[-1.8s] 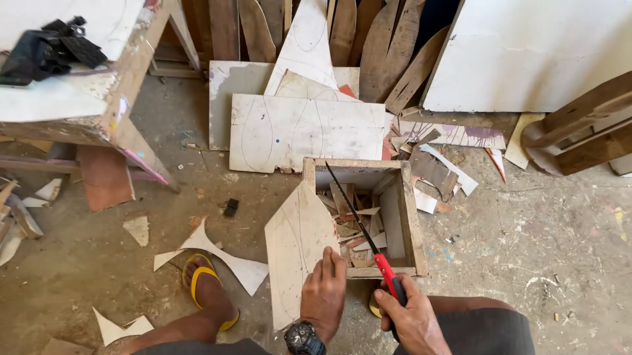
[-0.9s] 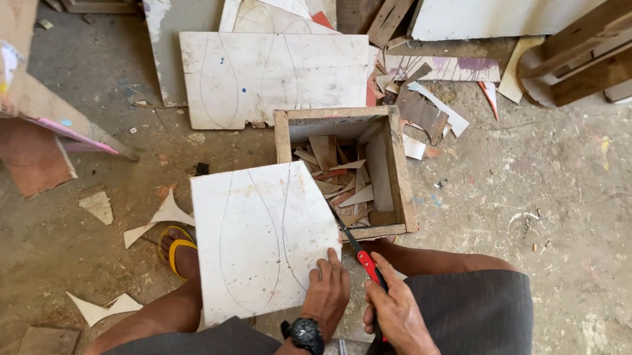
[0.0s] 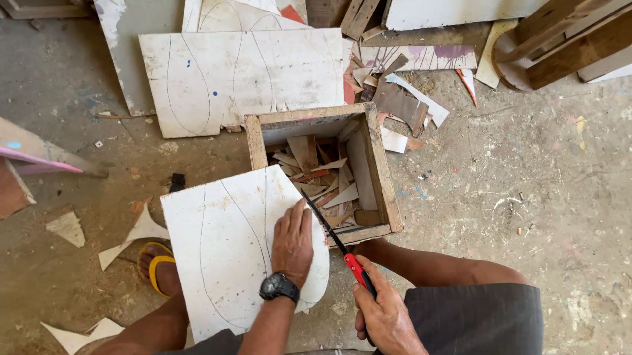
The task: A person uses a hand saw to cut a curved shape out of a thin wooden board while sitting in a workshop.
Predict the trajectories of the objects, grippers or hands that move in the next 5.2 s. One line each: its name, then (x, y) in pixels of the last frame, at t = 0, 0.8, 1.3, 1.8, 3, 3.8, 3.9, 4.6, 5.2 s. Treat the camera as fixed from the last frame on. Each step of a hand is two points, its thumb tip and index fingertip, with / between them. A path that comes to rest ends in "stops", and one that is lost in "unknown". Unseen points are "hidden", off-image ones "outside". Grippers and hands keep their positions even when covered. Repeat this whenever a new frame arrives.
red-handled hand saw: (347, 254) (342, 254) (366, 249) (436, 212) (432, 209) (427, 211) (427, 209) (416, 212) (409, 216)
thin white board with a rounded edge and traced curves: (244, 252) (247, 247) (255, 235) (329, 199) (336, 184) (324, 187) (324, 187) (318, 189) (323, 184)
left hand: (295, 230)/(306, 209) (306, 202)/(264, 159) (315, 180)/(271, 168) (387, 148)/(351, 132) (391, 161)/(391, 138) (392, 161)/(387, 157) (391, 160)/(388, 156) (373, 168)/(380, 143) (374, 166)/(384, 156)
right hand: (356, 283)/(355, 254) (351, 287)/(355, 259) (376, 287)/(379, 256) (440, 245)/(446, 218) (436, 236)/(436, 216) (430, 235)/(432, 217) (430, 236)/(431, 216) (423, 239)/(424, 217) (418, 242)/(418, 221)

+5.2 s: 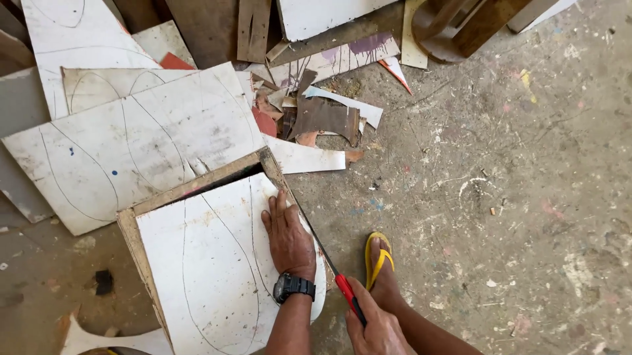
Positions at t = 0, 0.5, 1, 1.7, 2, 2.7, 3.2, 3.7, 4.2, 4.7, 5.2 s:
red-handled hand saw: (338, 276) (336, 284) (331, 292) (327, 289) (334, 298) (364, 280) (342, 284) (336, 299) stops
left hand: (289, 223)/(298, 209) (285, 223)/(296, 211) (284, 223)/(295, 208) (289, 218)/(297, 207) (288, 218)/(297, 209) (287, 218)/(297, 210) (290, 210)/(287, 188) (300, 232)/(297, 214) (297, 237)/(298, 215) (298, 232)/(298, 215) (294, 239)/(295, 213)
right hand: (351, 309)/(351, 276) (350, 327)/(346, 284) (343, 338)/(339, 292) (335, 327)/(338, 285) (342, 334)/(344, 293) (361, 316)/(371, 281) (348, 310)/(349, 287) (342, 324)/(344, 299) (342, 323)/(342, 302) (340, 323)/(345, 318) (339, 326)/(339, 318)

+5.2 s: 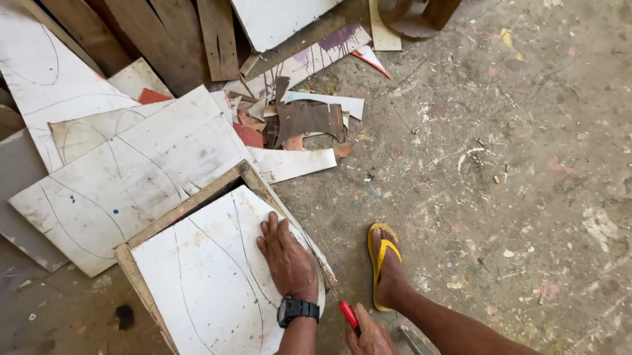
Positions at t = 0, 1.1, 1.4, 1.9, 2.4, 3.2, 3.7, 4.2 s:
red-handled hand saw: (342, 302) (331, 273) (351, 302) (393, 293) (389, 272) (376, 271) (404, 302) (380, 307)
thin white board with a rounded edge and traced curves: (227, 277) (226, 279) (226, 279) (227, 281) (232, 282) (232, 282) (240, 282) (240, 269)
left hand: (288, 246)/(285, 220) (286, 240)/(285, 219) (286, 238)/(286, 218) (319, 238)/(304, 218) (341, 327)/(344, 335) (290, 322)/(282, 303) (244, 341)/(191, 338) (264, 350)/(223, 323)
right hand: (350, 326)/(350, 318) (339, 297)/(339, 300) (358, 326)/(364, 324) (392, 323)/(396, 321) (385, 298)/(382, 298) (373, 297)/(375, 299) (399, 338)/(405, 316) (379, 338)/(389, 344)

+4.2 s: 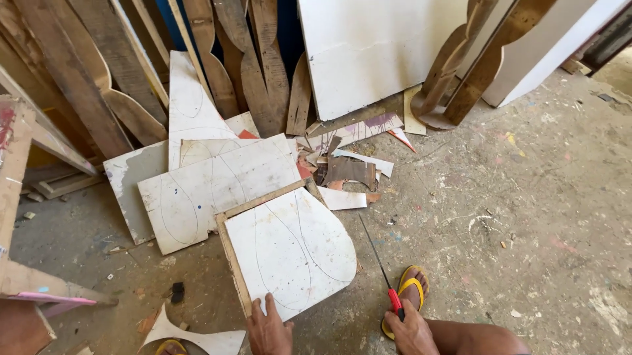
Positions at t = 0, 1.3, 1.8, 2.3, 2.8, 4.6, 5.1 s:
red-handled hand saw: (391, 289) (407, 282) (416, 279) (406, 285) (384, 277) (398, 240) (369, 240)
thin white board with a rounded edge and traced curves: (288, 252) (311, 268) (301, 269) (328, 272) (340, 280) (341, 249) (344, 259)
left hand: (292, 324)/(267, 294) (269, 253)/(248, 263) (241, 253)/(227, 282) (311, 228)/(285, 239) (317, 234)/(303, 237) (332, 220)/(326, 224) (331, 212)/(328, 224)
right hand: (388, 312)/(395, 319) (400, 299)/(401, 303) (406, 296)/(411, 298) (395, 303)/(401, 298) (386, 307)/(391, 279) (410, 261)/(408, 236) (379, 257)/(381, 235)

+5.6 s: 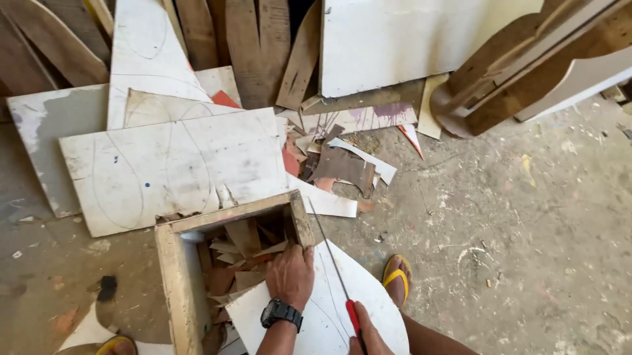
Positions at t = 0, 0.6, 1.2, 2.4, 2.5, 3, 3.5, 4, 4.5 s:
red-handled hand saw: (349, 301) (345, 309) (344, 307) (348, 315) (335, 286) (348, 309) (332, 293) (333, 289) (355, 318)
left hand: (310, 245)/(303, 258) (313, 247)/(301, 259) (313, 248)/(302, 261) (309, 243)/(302, 261) (308, 243)/(302, 260) (308, 244)/(302, 263) (301, 273)/(305, 245) (308, 311)/(307, 265) (300, 301)/(310, 263)
right hand: (354, 338)/(358, 301) (353, 347)/(354, 309) (353, 341)/(354, 304) (352, 346)/(354, 306) (343, 322)/(342, 287) (355, 349)/(357, 308) (338, 322)/(339, 286) (342, 332)/(343, 290) outside/(367, 327)

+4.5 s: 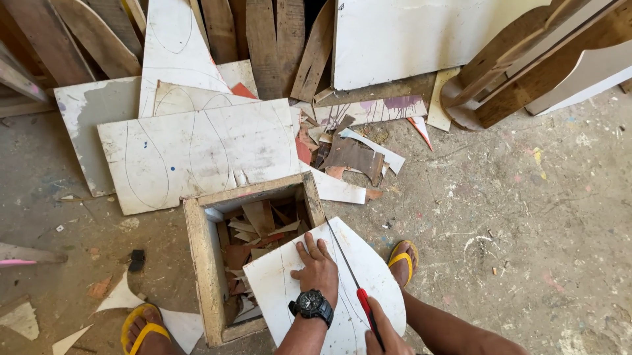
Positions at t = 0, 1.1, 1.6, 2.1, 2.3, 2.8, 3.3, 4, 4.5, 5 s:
red-handled hand saw: (359, 289) (341, 254) (343, 267) (354, 289) (337, 262) (340, 257) (367, 313) (357, 299) (366, 315) (347, 269)
right hand: (370, 332)/(371, 297) (346, 284)/(346, 256) (348, 302)/(349, 268) (365, 333)/(366, 293) (343, 293)/(345, 263) (343, 298)/(348, 265) (374, 349)/(374, 313) (362, 334)/(365, 299) (372, 353)/(374, 317) (352, 309)/(353, 274)

